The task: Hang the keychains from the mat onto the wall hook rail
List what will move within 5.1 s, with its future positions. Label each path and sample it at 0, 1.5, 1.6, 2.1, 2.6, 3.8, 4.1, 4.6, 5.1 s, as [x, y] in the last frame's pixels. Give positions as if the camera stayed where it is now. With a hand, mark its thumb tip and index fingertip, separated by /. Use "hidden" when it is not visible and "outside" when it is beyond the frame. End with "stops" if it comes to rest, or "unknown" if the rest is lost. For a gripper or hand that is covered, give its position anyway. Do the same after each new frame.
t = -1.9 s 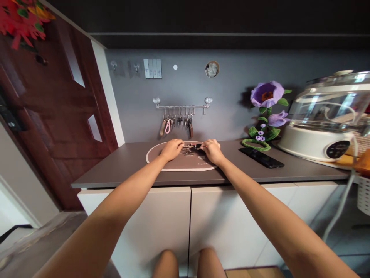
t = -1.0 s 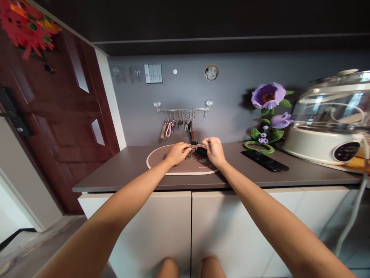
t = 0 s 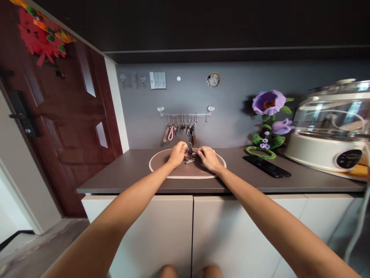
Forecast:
small bunch of metal keys: [190, 152] [201, 131] [200, 129] [196, 128] stops
left hand: [187, 145]/[187, 148] [186, 148]/[187, 152] [185, 147]/[187, 152] [185, 147]/[186, 151] [185, 147]/[186, 151] [185, 149]/[187, 151] [186, 150]/[187, 152] [186, 150]/[188, 152] [190, 151]/[192, 153]
right hand: [199, 151]/[198, 154] [202, 124]/[203, 126] [202, 122]/[202, 123] [199, 120]/[198, 121] [198, 122]/[197, 123] [202, 147]/[202, 147] [203, 152]/[203, 152] [201, 152]/[202, 154] [203, 145]/[202, 145]

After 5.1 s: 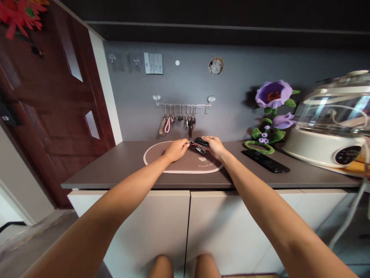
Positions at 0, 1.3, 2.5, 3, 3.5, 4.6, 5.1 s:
black car fob keychain: [200, 144] [195, 140] [190, 147] [191, 145] [200, 130] [202, 122] [200, 124]
left hand: [189, 145]/[190, 146] [185, 139]/[185, 142] [183, 135]/[184, 138] [187, 136]/[188, 138] [191, 121]/[193, 122] [186, 132]/[187, 135] [185, 132]/[185, 135]
right hand: [202, 138]/[201, 138] [199, 138]/[196, 136] [193, 142]/[190, 138] [193, 137]/[192, 139] [201, 118]/[201, 122] [202, 111]/[201, 114] [202, 114]/[201, 117]

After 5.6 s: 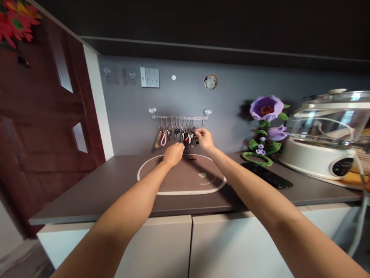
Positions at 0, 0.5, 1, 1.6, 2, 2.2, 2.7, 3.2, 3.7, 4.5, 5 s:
small red tag keychain: [192, 158] [188, 156] [186, 156] [187, 155] [192, 151] [193, 149] [202, 140] [205, 130] [205, 133] stops
left hand: [183, 148]/[183, 150] [183, 155]/[184, 156] [181, 157]/[182, 157] [183, 155]/[184, 154] [184, 152]/[186, 150] [185, 152]/[187, 150] [187, 154]/[189, 153] [187, 156]/[189, 156] [187, 157]/[189, 156] [187, 155]/[178, 139] [172, 179]/[160, 147]
right hand: [196, 133]/[194, 133] [190, 156]/[189, 157] [188, 157]/[188, 159] [189, 154]/[189, 156] [192, 146]/[193, 147] [195, 143]/[196, 145] [204, 134]/[204, 137] [206, 127]/[207, 128] [205, 131]/[205, 131] [194, 145]/[203, 135] [190, 174]/[202, 146]

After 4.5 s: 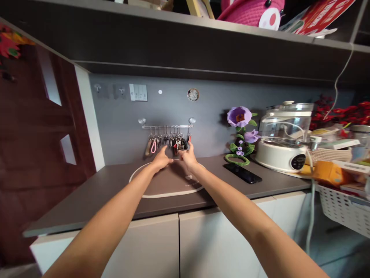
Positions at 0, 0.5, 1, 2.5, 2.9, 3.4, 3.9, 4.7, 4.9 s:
brown strap keychain: [149, 146] [149, 146] [149, 146] hidden hidden hidden [149, 159] [142, 173] [142, 173]
pink loop keychain: [154, 145] [154, 145] [154, 145] [161, 144] [162, 135] [160, 128] [155, 165] [145, 174] [145, 174]
black car fob keychain: [183, 144] [183, 144] [183, 144] [178, 143] [176, 137] [174, 129] [180, 168] [186, 168] [186, 168]
small red tag keychain: [189, 139] [189, 139] [189, 139] [182, 138] [179, 133] hidden hidden [175, 163] [175, 163]
bunch of black-headed keys: [166, 141] [166, 141] [166, 141] [169, 140] [170, 136] [168, 128] [167, 168] [158, 169] [158, 169]
left hand: [174, 160]/[166, 146] [160, 182]/[148, 154] [158, 174]/[143, 157] [159, 133]/[167, 135] [159, 129]/[167, 130] [161, 122]/[163, 121] [156, 159]/[157, 161] [152, 158]/[152, 158] [147, 150]/[147, 153]
right hand: [180, 151]/[188, 141] [175, 177]/[185, 151] [178, 172]/[182, 155] [186, 133]/[179, 135] [185, 131]/[181, 131] unknown

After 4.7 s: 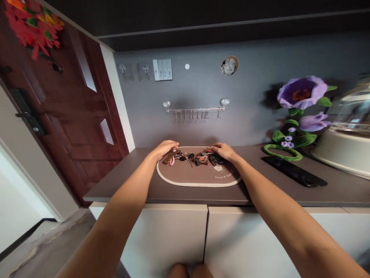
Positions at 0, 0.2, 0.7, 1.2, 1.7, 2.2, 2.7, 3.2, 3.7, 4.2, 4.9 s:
brown strap keychain: [168, 158] [168, 158] [168, 158] [168, 158] [168, 158] [168, 158] [169, 161] [168, 159] [171, 151] [168, 147] [170, 142]
left hand: [179, 145]/[178, 145] [173, 137]/[173, 140] [167, 142]/[164, 160] [162, 145]/[161, 163] [167, 127]/[167, 134] [173, 148]/[174, 148] [178, 154]/[176, 155] [173, 152]/[173, 157] [170, 144]/[171, 149] [166, 140]/[167, 144] [165, 137]/[167, 142]
right hand: [211, 148]/[211, 147] [210, 145]/[209, 144] [201, 141]/[202, 163] [206, 144]/[207, 165] [183, 130]/[181, 136] [183, 146]/[179, 145] [184, 150]/[181, 148] [183, 150]/[179, 148] [180, 148]/[178, 147] [171, 145]/[173, 147] [174, 139]/[176, 140]

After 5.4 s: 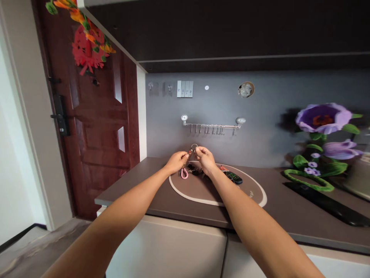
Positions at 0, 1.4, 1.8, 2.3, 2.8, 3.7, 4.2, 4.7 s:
brown strap keychain: [191, 151] [185, 142] [188, 144] stops
pink loop keychain: [184, 173] [184, 173] [184, 173] [184, 173] [184, 173] [182, 172] [181, 167] [179, 163]
left hand: [189, 155]/[189, 160] [179, 151]/[180, 155] [180, 152]/[180, 156] [181, 158]/[182, 161] [185, 162]/[183, 165] [185, 163]/[185, 164] [184, 158]/[185, 158] [182, 154]/[183, 155]
right hand: [196, 148]/[196, 150] [192, 136]/[191, 135] [192, 139]/[193, 139] [190, 158]/[188, 156] [192, 167]/[188, 167] [191, 168]/[188, 169] [191, 167]/[189, 168] [189, 154]/[187, 156]

